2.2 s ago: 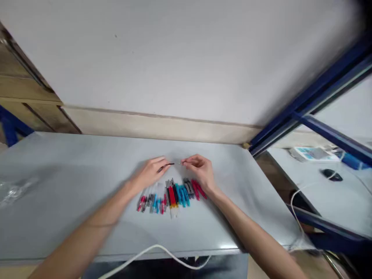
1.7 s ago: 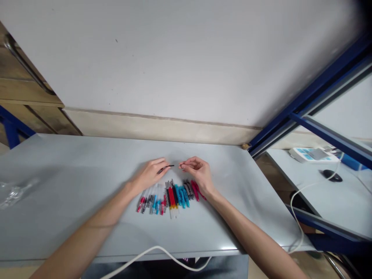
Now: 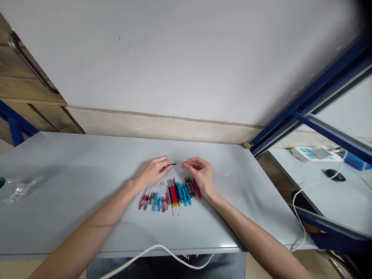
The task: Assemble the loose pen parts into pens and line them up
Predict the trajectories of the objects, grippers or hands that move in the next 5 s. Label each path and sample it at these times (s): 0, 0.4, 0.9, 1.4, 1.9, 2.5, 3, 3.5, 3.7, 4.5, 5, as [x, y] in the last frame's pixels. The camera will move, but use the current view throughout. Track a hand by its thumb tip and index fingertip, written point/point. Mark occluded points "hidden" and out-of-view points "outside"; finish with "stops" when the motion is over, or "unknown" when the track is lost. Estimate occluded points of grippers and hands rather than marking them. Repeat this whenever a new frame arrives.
clear pen barrel with pink clicker and refill: [164, 167] [165, 167] [165, 168] [165, 169] [164, 161] [163, 158] [163, 161] [165, 162] [168, 161] [166, 163] [164, 163]
pink pen grip: [197, 190] [197, 190] [197, 190] [197, 190] [197, 190] [188, 154] [185, 158] [182, 158] [180, 160] [179, 160] [178, 162]
left hand: [173, 166]/[174, 168] [172, 166]/[173, 168] [173, 166]/[174, 169] [173, 168]/[174, 169] [171, 162]/[170, 164] [168, 159]/[167, 163] [168, 160]/[167, 164] [171, 163]/[172, 164] [170, 162]/[176, 159] [172, 163]/[174, 161] [171, 161]/[171, 165]
right hand: [185, 163]/[186, 163] [183, 164]/[186, 164] [184, 163]/[186, 164] [182, 165]/[183, 165] [197, 162]/[196, 160] [194, 156]/[194, 159] [190, 157]/[189, 158] [189, 159]/[187, 159] [186, 161]/[185, 161] [185, 159]/[184, 166] [184, 160]/[185, 168]

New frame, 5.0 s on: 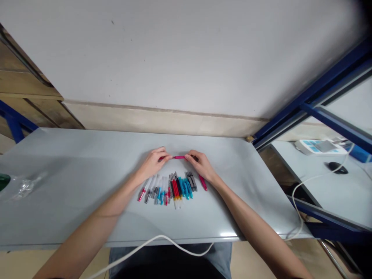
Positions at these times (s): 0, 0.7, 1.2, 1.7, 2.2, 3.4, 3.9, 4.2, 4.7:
clear pen barrel with pink clicker: [142, 193] [142, 193] [142, 193] [142, 193] [142, 193] [147, 196] [147, 189] [144, 188] [154, 177]
left hand: [172, 156]/[173, 160] [173, 159]/[172, 161] [173, 159]/[171, 157] [172, 156]/[172, 156] [171, 157]/[170, 156] [151, 179]/[145, 187] [149, 180]/[144, 187] [147, 180]/[142, 184] [161, 150]/[167, 149]
right hand: [186, 155]/[186, 162] [187, 156]/[186, 162] [187, 155]/[186, 162] [192, 152]/[191, 159] [193, 152]/[195, 164] [178, 173]/[179, 174] [176, 167]/[176, 170] [176, 169]/[175, 170] [197, 145]/[196, 153]

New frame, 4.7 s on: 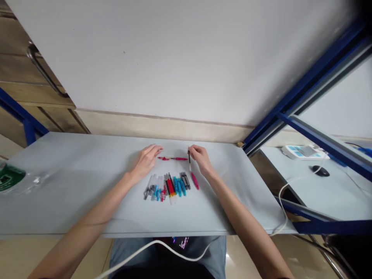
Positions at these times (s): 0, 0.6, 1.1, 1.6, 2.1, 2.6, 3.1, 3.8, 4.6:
clear pen barrel with pink clicker: [151, 174] [163, 162] [163, 163] [162, 161] [165, 159] hidden hidden [163, 159] [153, 162]
black ink refill: [189, 160] [184, 157] [183, 156] [180, 155] [172, 159] [167, 155] [169, 156] [170, 158] hidden
left hand: [158, 151]/[164, 151] [168, 161]/[170, 160] [169, 163]/[169, 162] [168, 161]/[170, 160] [167, 159]/[170, 161] [164, 157]/[164, 162] [164, 158]/[164, 164] [165, 160]/[166, 164] [170, 164]/[170, 166]
right hand: [190, 147]/[190, 155] [189, 150]/[189, 153] [189, 150]/[188, 153] [189, 149]/[188, 152] [178, 157]/[177, 161] [166, 179]/[166, 177] [162, 192]/[165, 186] [182, 154]/[185, 153] [173, 161]/[175, 160]

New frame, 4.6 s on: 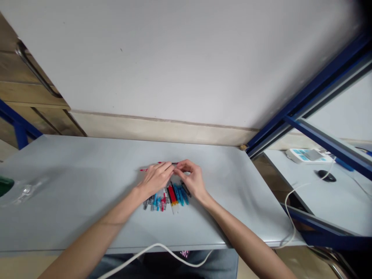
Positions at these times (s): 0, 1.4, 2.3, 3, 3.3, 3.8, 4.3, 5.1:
clear pen barrel with pink clicker: [153, 169] [150, 170] [154, 169] [154, 169] [157, 169] [165, 165] stops
pink pen grip: hidden [197, 184] [182, 157] [177, 166] [176, 171] [178, 165] stops
left hand: [171, 170]/[171, 172] [167, 166]/[170, 166] [169, 167]/[173, 167] [169, 169]/[172, 166] [168, 171]/[178, 163] [165, 167]/[167, 164] [168, 168]/[170, 166] [169, 169]/[168, 167]
right hand: [175, 168]/[176, 167] [202, 186]/[202, 187] [189, 154]/[186, 157] [181, 163]/[180, 168] [175, 172]/[172, 171] [181, 166]/[176, 165] [181, 165]/[179, 165] [184, 162]/[186, 173]

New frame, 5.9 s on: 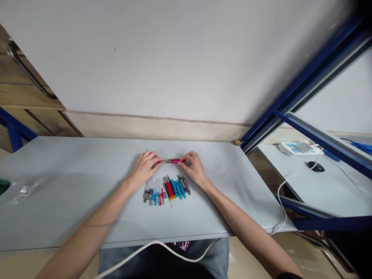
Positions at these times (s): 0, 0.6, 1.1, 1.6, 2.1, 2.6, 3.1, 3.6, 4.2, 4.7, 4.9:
clear pen barrel with gray clicker: [145, 195] [145, 195] [146, 189] [142, 184] [142, 182] [155, 170] [161, 173] [162, 165] hidden hidden hidden
black ink refill: hidden hidden hidden [184, 171] [191, 174] [186, 171] [178, 162] [171, 163] hidden hidden hidden
left hand: [162, 163]/[164, 161] [156, 180]/[147, 182] [153, 179]/[148, 178] [148, 171]/[145, 171] [150, 174]/[146, 173] [160, 167]/[164, 166] [165, 172]/[168, 169] [163, 165]/[168, 163] [163, 163]/[163, 165] [163, 164]/[165, 163] [163, 164]/[165, 163]
right hand: [180, 162]/[180, 162] [169, 177]/[171, 178] [166, 173]/[166, 175] [186, 156]/[188, 164] [186, 160]/[189, 167] [188, 157]/[186, 160] [190, 153]/[188, 157] [178, 161]/[178, 166] [167, 182]/[165, 183] [164, 186]/[162, 185] [165, 185]/[162, 186]

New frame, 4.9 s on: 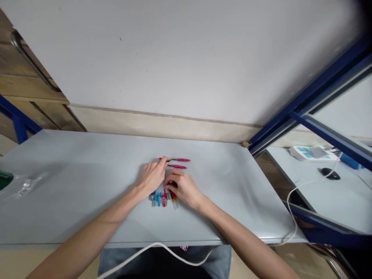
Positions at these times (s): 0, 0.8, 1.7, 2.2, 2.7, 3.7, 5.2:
clear pen barrel with gray clicker: hidden hidden [170, 168] [170, 171] [156, 171] [155, 170] hidden
gray pen grip: [191, 188] [191, 188] [191, 188] [191, 188] [191, 188] [199, 151] [186, 172]
left hand: [167, 163]/[169, 162] [171, 169]/[176, 167] [170, 169]/[175, 168] [174, 173]/[176, 171] [173, 170]/[175, 169] [172, 169]/[173, 170] [169, 174]/[184, 162]
right hand: [168, 185]/[165, 186] [185, 161]/[188, 160] [182, 166]/[183, 165] [178, 171]/[180, 166] [192, 193]/[188, 163] [205, 143]/[194, 156] [176, 169]/[175, 172]

